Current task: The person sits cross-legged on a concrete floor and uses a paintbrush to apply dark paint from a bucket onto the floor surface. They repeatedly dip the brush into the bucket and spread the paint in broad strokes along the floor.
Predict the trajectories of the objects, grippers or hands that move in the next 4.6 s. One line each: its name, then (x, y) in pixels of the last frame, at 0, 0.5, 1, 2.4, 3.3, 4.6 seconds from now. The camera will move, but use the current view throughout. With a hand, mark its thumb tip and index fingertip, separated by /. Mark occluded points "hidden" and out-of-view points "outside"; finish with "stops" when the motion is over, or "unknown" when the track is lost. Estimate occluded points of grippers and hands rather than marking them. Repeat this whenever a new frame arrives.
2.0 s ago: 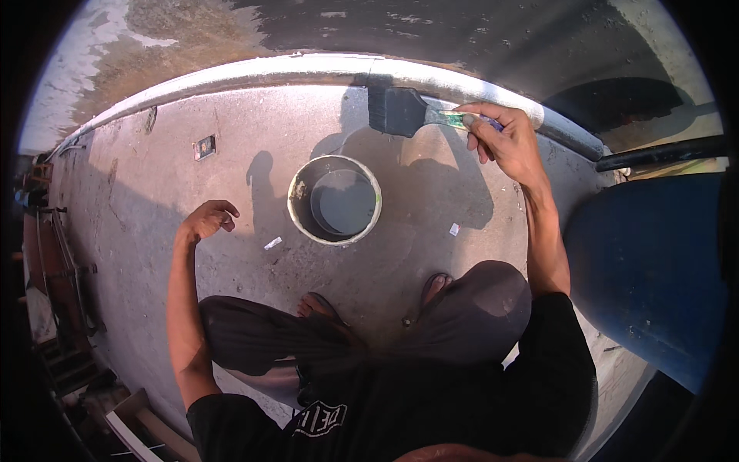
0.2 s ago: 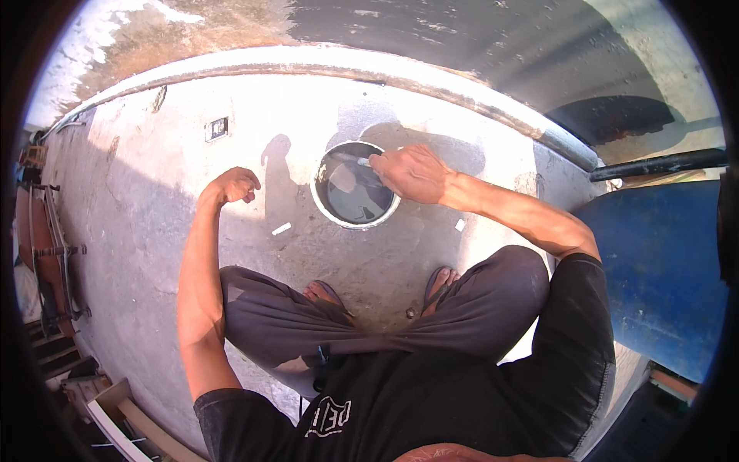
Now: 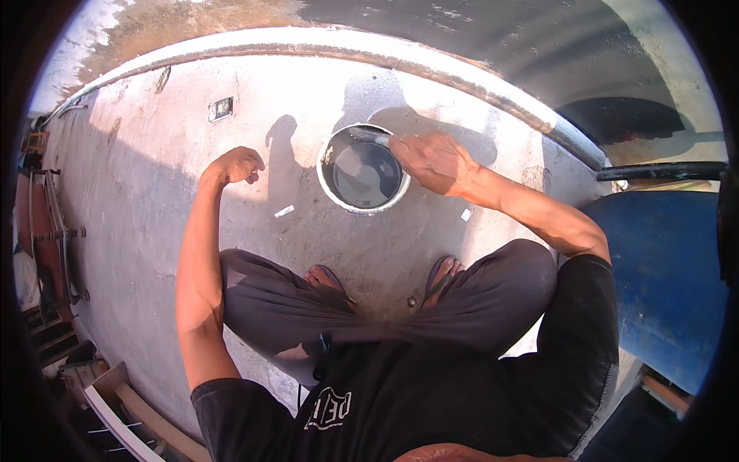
wide paintbrush with green and blue handle: (376, 137) (369, 173) (377, 142) (426, 112) (560, 122) (486, 64)
right hand: (407, 156)/(406, 150) (385, 167)/(395, 166) (398, 159)/(405, 155) (466, 121)/(451, 118) (565, 126)/(560, 130) (481, 67)/(476, 74)

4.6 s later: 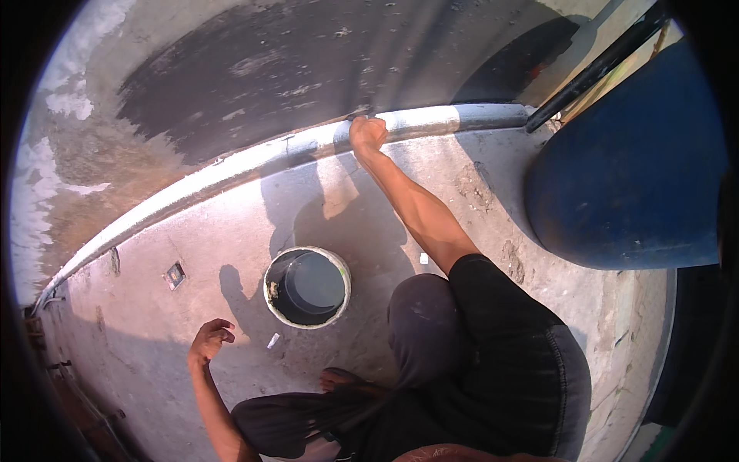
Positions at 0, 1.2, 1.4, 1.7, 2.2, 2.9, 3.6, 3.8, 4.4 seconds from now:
wide paintbrush with green and blue handle: (361, 113) (378, 129) (349, 129) (387, 110) (427, 108) (391, 91) (308, 278) (303, 279) (309, 296)
left hand: (224, 337)/(231, 330) (223, 341)/(229, 334) (220, 343)/(227, 336) (219, 346)/(225, 338) (225, 338)/(233, 333) (227, 332)/(235, 326) (230, 321)/(235, 313) (232, 324)/(234, 313) (236, 316)/(236, 311)
right hand: (359, 119)/(358, 128) (395, 148)/(393, 140) (378, 138)/(371, 128) (414, 121)/(410, 110) (421, 125)/(424, 128) (409, 107)/(411, 100) (321, 267)/(324, 263) (323, 269)/(324, 265) (322, 284)/(330, 277)

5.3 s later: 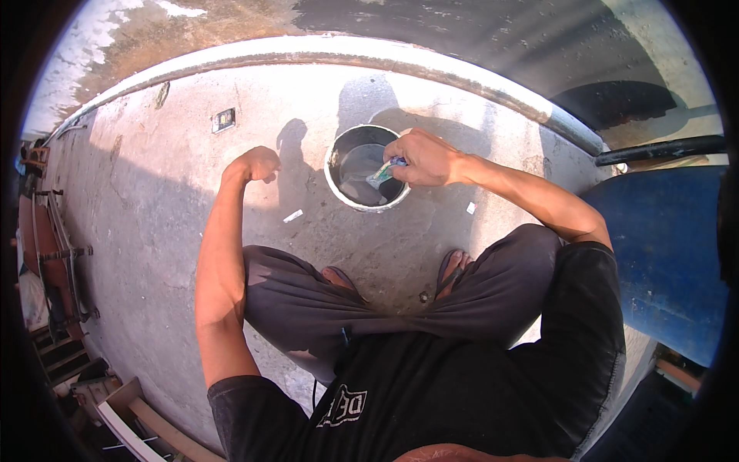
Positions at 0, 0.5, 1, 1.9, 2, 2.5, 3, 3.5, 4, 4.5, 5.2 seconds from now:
wide paintbrush with green and blue handle: (378, 179) (382, 132) (377, 162) (508, 48) (542, 69) (428, 27) (562, 93) (407, 38) (519, 73) (470, 62) (466, 81)
left hand: (269, 178)/(274, 170) (271, 169)/(273, 172) (266, 180)/(271, 175) (261, 185)/(267, 184) (262, 180)/(269, 180) (258, 180)/(267, 179) (265, 178)/(274, 176) unknown
right hand: (398, 168)/(396, 165) (414, 148)/(414, 143) (401, 160)/(396, 154) (520, 72)/(524, 65) (546, 91)/(550, 88) (428, 52)/(433, 51) (550, 103)/(550, 106) (417, 60)/(421, 51) (501, 83)/(504, 86) (482, 83)/(484, 78) (508, 86)/(501, 78)

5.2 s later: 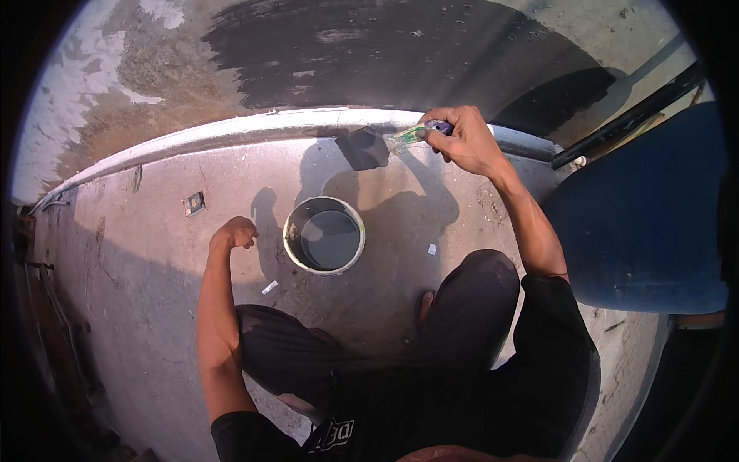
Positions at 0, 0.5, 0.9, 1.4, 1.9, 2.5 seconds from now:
wide paintbrush with green and blue handle: (393, 141) (331, 222) (321, 215) (327, 240) (318, 211) (333, 242)
right hand: (431, 135)/(426, 128) (341, 220)/(347, 215) (346, 221)/(350, 218) (339, 228)/(344, 228) (348, 216)/(348, 213) (345, 229)/(349, 226)

